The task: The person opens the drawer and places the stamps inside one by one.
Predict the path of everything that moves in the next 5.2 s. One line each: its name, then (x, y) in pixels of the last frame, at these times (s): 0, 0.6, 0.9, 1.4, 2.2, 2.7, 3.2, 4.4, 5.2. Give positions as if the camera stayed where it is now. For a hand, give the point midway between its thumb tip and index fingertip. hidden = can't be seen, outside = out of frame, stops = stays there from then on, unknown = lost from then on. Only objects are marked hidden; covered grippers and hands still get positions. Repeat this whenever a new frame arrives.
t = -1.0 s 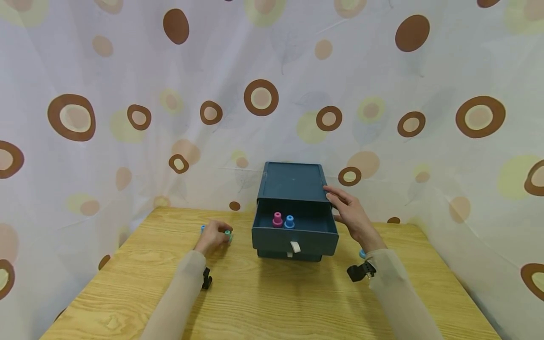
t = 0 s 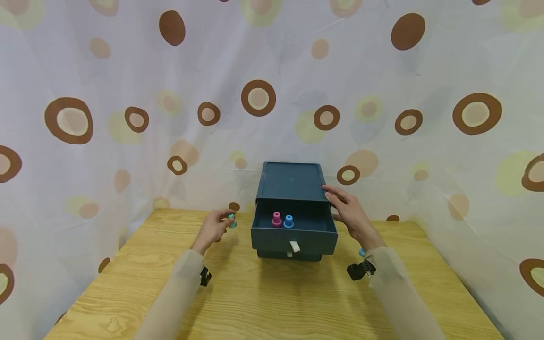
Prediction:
mint green stamp: (232, 221) (239, 211) (240, 208) (243, 202) (258, 197) (273, 198) (284, 207) hidden (283, 223)
left hand: (243, 213) (250, 204) (251, 202) (254, 197) (268, 191) (282, 192) (294, 202) (292, 217) (286, 207)

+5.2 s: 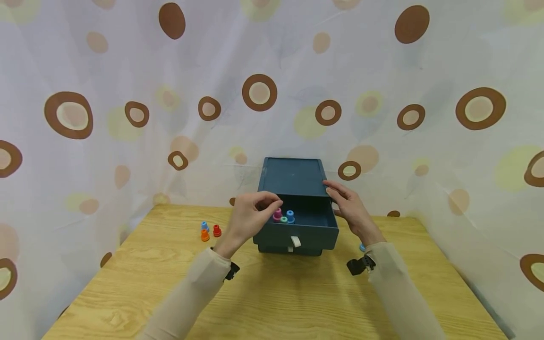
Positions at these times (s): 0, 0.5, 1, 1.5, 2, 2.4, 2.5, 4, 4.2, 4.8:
dark blue drawer with white pull tab: (296, 231) (296, 231) (296, 231) (296, 231) (296, 232) (296, 228) (296, 227) (295, 207) stops
left hand: (287, 203) (291, 212) (295, 223) (303, 238) (306, 244) (307, 238) (307, 238) (305, 215) (305, 213) (302, 211)

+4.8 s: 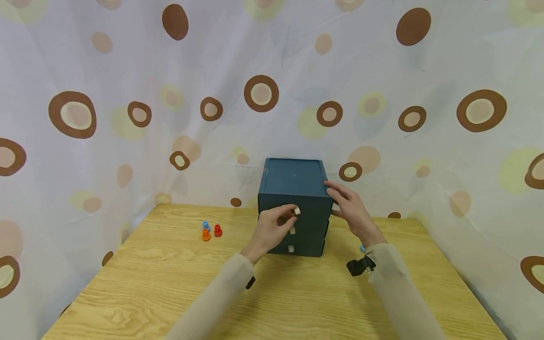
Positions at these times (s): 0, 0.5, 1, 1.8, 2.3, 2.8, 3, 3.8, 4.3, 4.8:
dark blue drawer with white pull tab: (296, 228) (296, 228) (295, 228) (295, 233) (295, 237) (295, 241) (295, 242) (294, 249) stops
left hand: (303, 211) (299, 227) (303, 230) (302, 236) (302, 244) (301, 250) (302, 252) (302, 260) stops

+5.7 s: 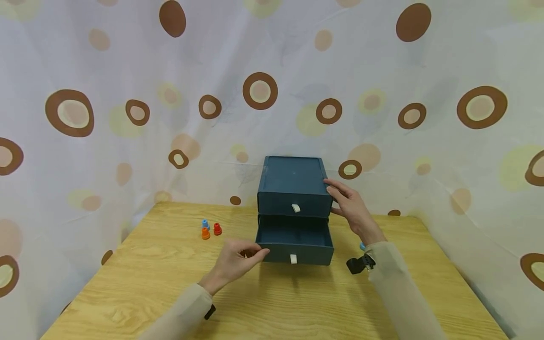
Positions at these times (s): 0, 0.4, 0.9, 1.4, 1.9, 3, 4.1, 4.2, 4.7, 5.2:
orange stamp: (206, 234) (206, 234) hidden hidden hidden (205, 235) (204, 232) (202, 231) (203, 221) (212, 214)
left hand: (272, 252) (261, 242) (247, 227) (239, 224) (228, 224) (216, 225) (214, 226) (212, 225) (215, 215) (221, 207)

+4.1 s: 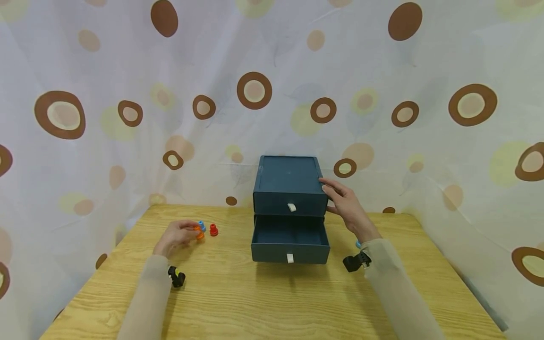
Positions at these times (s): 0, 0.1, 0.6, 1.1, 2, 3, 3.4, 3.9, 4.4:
orange stamp: (200, 233) (198, 233) (199, 222) (207, 215) (225, 207) (240, 209) (247, 212) (256, 215) (266, 218)
left hand: (209, 227) (208, 226) (211, 215) (217, 208) (234, 202) (250, 202) (258, 206) (268, 209) (277, 212)

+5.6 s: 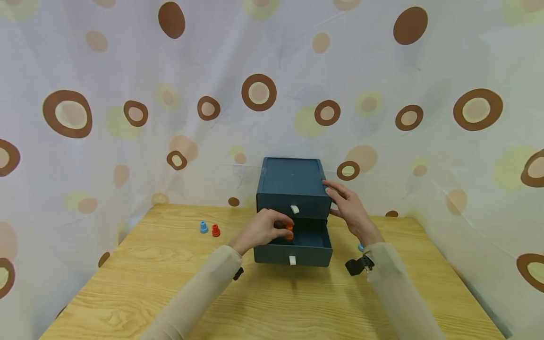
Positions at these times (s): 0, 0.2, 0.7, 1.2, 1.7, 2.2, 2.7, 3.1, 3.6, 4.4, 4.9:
left hand: (299, 228) (300, 228) (301, 228) (292, 221) (273, 218) (259, 216) (248, 218) (243, 222) (229, 227) (212, 220) (213, 219)

